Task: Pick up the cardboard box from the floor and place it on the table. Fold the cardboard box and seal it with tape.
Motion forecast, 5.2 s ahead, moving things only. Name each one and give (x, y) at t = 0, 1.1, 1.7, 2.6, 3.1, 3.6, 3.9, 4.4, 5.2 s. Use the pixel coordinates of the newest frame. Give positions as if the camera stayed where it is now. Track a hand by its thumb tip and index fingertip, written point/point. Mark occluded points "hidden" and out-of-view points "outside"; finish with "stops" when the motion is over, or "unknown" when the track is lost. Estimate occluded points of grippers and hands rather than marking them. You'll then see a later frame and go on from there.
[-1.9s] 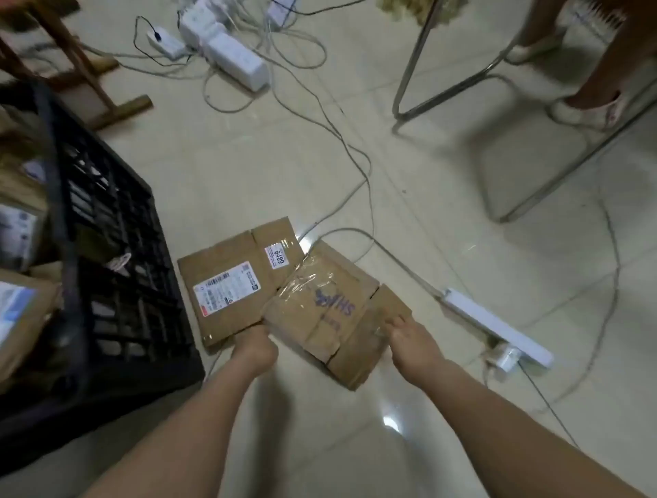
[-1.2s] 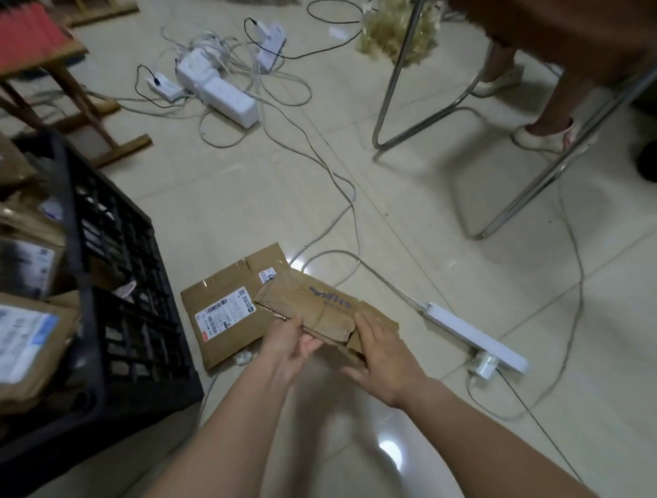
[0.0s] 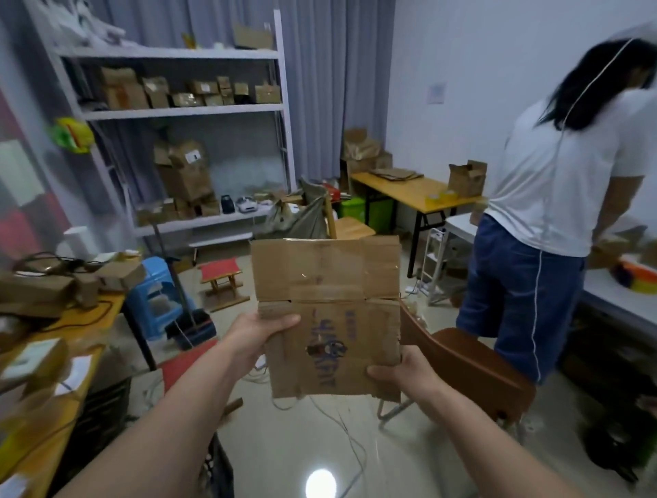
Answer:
small cardboard box with blue print: (328, 318) (311, 226) (358, 197) (346, 178) (376, 167) (380, 161) (377, 162) (372, 162) (406, 162)
left hand: (301, 319)/(296, 309) (301, 221)/(298, 213) (338, 171)/(347, 195) (343, 174)/(348, 170) (372, 160)/(377, 161) (382, 156)/(381, 163) (378, 156)/(375, 158) (370, 158)/(371, 156) (401, 158)/(401, 158)
right hand: (371, 369)/(364, 359) (336, 228)/(336, 232) (377, 209)/(366, 195) (358, 192)/(355, 176) (377, 166)/(376, 163) (380, 147)/(376, 159) (377, 159)/(377, 161) (378, 163)/(376, 164) (417, 161)/(416, 163)

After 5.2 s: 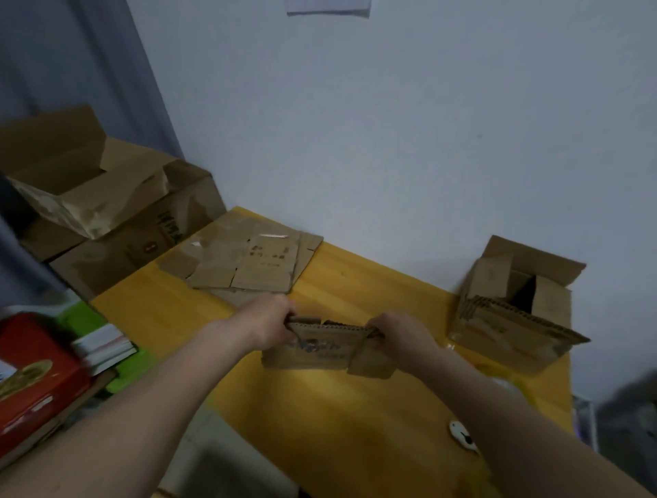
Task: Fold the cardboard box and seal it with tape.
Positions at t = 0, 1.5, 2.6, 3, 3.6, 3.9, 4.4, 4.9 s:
small cardboard box with blue print: (328, 347) (314, 290) (317, 299) (316, 298) (313, 298) (317, 300) (312, 303) (319, 308)
left hand: (295, 335)/(296, 332) (326, 265)/(333, 294) (289, 292)/(291, 290) (295, 292)/(296, 241) (292, 305)/(301, 256) (304, 312)/(303, 260) (303, 314)/(309, 263) (299, 328)/(307, 263)
right hand: (381, 333)/(370, 336) (309, 293)/(323, 286) (336, 319)/(344, 323) (346, 319)/(371, 311) (321, 320)/(332, 318) (315, 328)/(340, 298) (305, 305)/(341, 260) (306, 325)/(338, 285)

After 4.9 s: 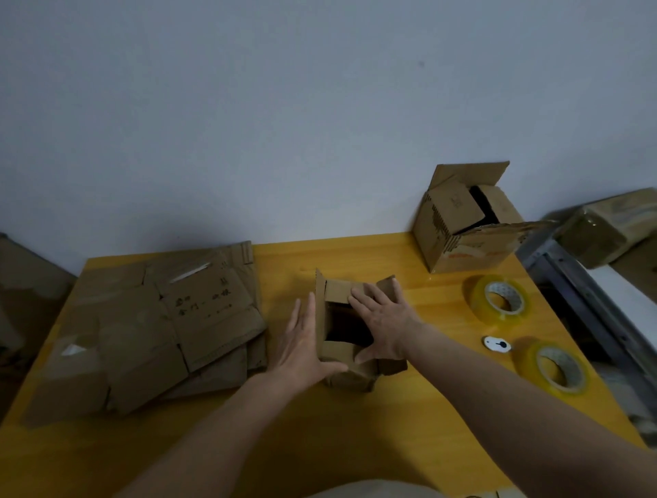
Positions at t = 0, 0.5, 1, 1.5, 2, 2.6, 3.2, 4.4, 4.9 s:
small cardboard box with blue print: (354, 331) (372, 332) (367, 338) (359, 332) (376, 385) (405, 398) (400, 369) (400, 393) (411, 381)
left hand: (350, 367)/(309, 289) (363, 370)/(345, 303) (370, 354)/(359, 318) (365, 325)/(349, 277) (383, 363)/(337, 317) (408, 408)/(384, 332) (404, 372)/(407, 316) (411, 407)/(401, 326) (458, 380)/(442, 332)
right hand: (351, 357)/(349, 292) (407, 288)/(415, 273) (378, 337)/(384, 303) (362, 293)/(354, 282) (399, 336)/(403, 314) (427, 338)/(420, 323) (429, 343)/(407, 357) (419, 347)/(418, 322) (457, 341)/(454, 322)

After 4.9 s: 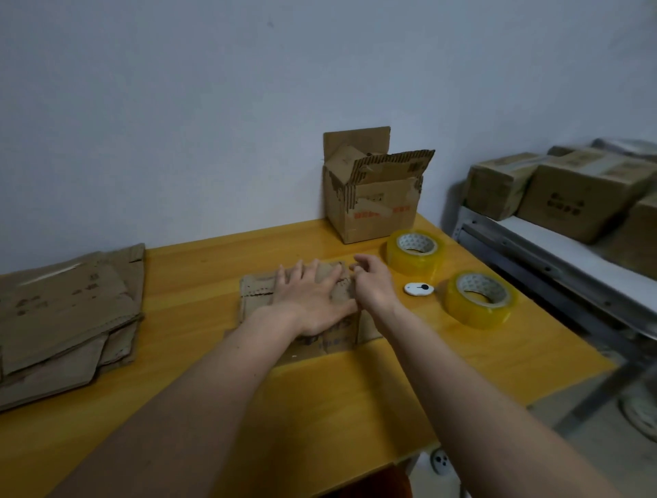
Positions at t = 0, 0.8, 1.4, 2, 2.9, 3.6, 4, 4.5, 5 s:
small cardboard box with blue print: (303, 313) (301, 320) (287, 322) (287, 322) (287, 322) (287, 322) (287, 322) (287, 322) (280, 320)
yellowish packing tape roll: (479, 299) (418, 261) (303, 228) (293, 231) (291, 243) (288, 245) (281, 249) (274, 254) (275, 255)
left hand: (360, 302)/(341, 263) (359, 298)/(336, 268) (280, 279)/(246, 225) (279, 255)/(268, 237) (236, 250)/(241, 260) (214, 274)/(220, 276) (209, 280)/(213, 277) (207, 303)/(219, 294) (239, 298)/(229, 255)
right hand: (357, 268)/(354, 254) (404, 277)/(415, 262) (285, 248)/(297, 238) (277, 259)/(286, 242) (305, 242)/(311, 232) (305, 246)/(296, 240) (285, 228)/(290, 230) (270, 239)/(280, 250) (276, 257)/(281, 252)

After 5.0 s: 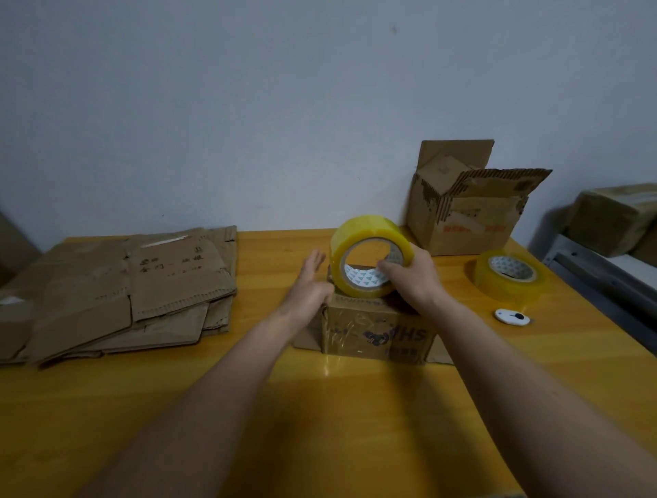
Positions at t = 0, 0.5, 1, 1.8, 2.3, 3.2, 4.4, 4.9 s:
small cardboard box with blue print: (376, 322) (379, 321) (384, 313) (388, 310) (390, 311) (356, 275) (381, 282) (379, 277)
yellowish packing tape roll: (371, 257) (371, 256) (421, 260) (473, 262) (477, 294) (408, 323) (416, 359) (416, 359)
small white oval cutter: (512, 317) (512, 317) (512, 317) (512, 317) (512, 317) (512, 317) hidden (429, 272)
left hand: (338, 293)/(331, 250) (363, 327)/(343, 270) (369, 331)/(355, 255) (405, 327)/(377, 251) (405, 325)/(389, 255) (389, 272)/(378, 263) (404, 308)/(382, 262) (396, 303)/(343, 250)
right hand: (377, 259)/(380, 255) (377, 268)/(389, 252) (430, 262)/(434, 256) (494, 256)/(490, 234) (497, 289)/(492, 278) (414, 295)/(400, 310) (498, 323)/(491, 317) (423, 275)/(413, 264)

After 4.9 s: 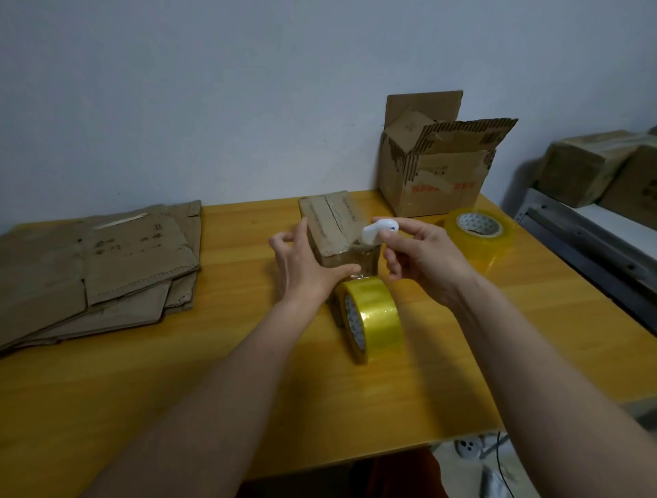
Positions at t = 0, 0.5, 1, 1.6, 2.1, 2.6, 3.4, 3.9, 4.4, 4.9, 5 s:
small cardboard box with blue print: (339, 241) (344, 242) (359, 238) (364, 238) (364, 240) (362, 237) (353, 240) stops
yellowish packing tape roll: (370, 318) (370, 318) (370, 318) (370, 318) (370, 318) (371, 318) (358, 322) (309, 335) (307, 335) (301, 340) (308, 339)
small white oval cutter: (379, 231) (371, 256) (372, 253) (382, 260) (425, 300) (413, 309) stops
left hand: (358, 267)/(302, 217) (358, 272)/(315, 237) (362, 275)/(328, 236) (362, 276)/(332, 236) (359, 273)/(328, 241) (356, 273)/(328, 245) (338, 277)/(336, 268) (309, 277)/(308, 270) (307, 280)/(315, 270) (317, 281)/(316, 280) (321, 281)/(318, 281)
right hand: (379, 235)/(369, 225) (368, 247)/(367, 244) (370, 253)/(366, 241) (381, 263)/(376, 256) (427, 300)/(430, 293) (356, 252)/(350, 223) (340, 265)/(326, 251) (314, 284)/(315, 269) (322, 278)/(327, 262) (314, 287)/(313, 281) (320, 281)/(319, 281)

